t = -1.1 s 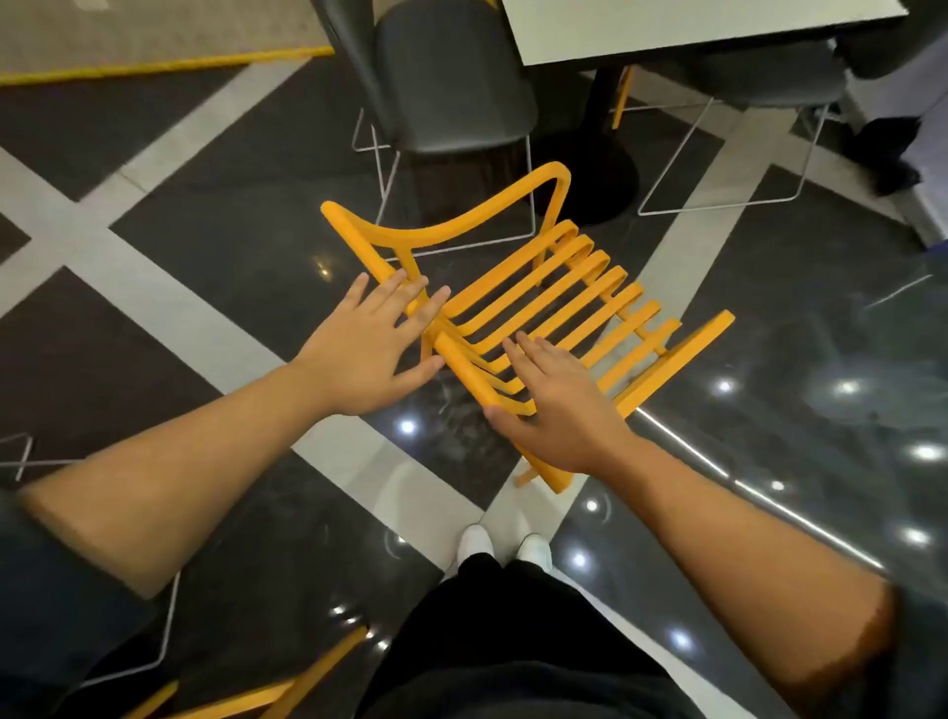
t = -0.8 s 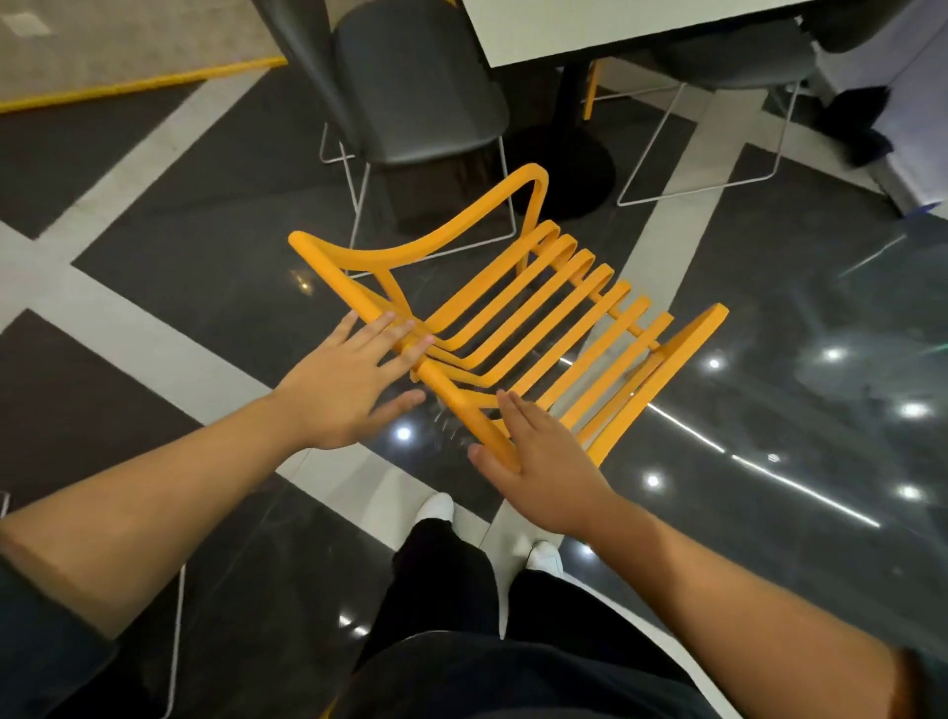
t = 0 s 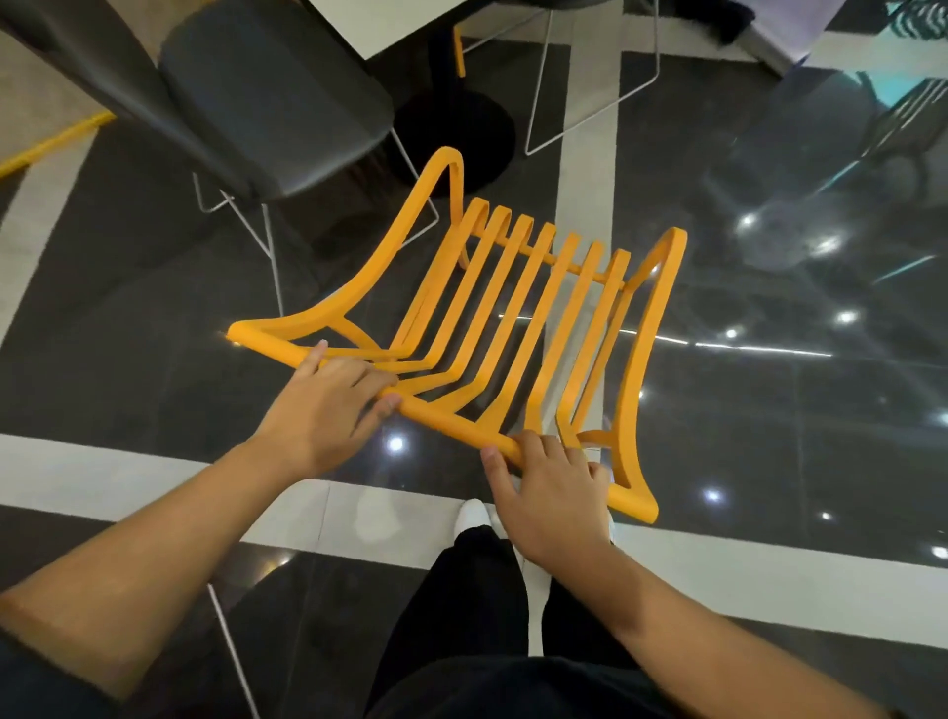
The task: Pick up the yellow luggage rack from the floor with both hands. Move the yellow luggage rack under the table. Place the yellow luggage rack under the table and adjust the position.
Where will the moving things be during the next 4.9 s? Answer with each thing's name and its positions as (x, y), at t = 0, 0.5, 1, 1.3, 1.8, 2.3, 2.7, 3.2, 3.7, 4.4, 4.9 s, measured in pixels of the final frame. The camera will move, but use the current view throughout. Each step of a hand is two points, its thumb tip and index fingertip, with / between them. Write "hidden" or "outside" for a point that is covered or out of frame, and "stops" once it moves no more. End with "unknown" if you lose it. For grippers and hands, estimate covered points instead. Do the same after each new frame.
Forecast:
yellow slatted luggage rack (chair): (492, 338) (490, 338) (556, 345) (618, 349) (722, 305) (717, 203) (721, 134) (728, 76) (689, 54) (685, 56) (706, 44)
left hand: (394, 396)/(391, 391) (398, 401)/(366, 399) (514, 442)/(471, 447) (601, 452)/(551, 465) (744, 396)/(698, 421) (766, 268)/(725, 300) (766, 195)/(733, 229) (768, 123)/(731, 164) (732, 91)/(693, 136) (751, 92)/(724, 128) (761, 84)/(729, 124)
right hand: (493, 445)/(511, 452) (492, 435)/(510, 450) (629, 444)/(636, 469) (721, 436)/(717, 461) (848, 356)/(835, 374) (850, 211)/(837, 236) (840, 132)/(832, 161) (831, 64)/(809, 98) (788, 43)/(781, 75) (805, 27)/(793, 57) (818, 32)/(804, 63)

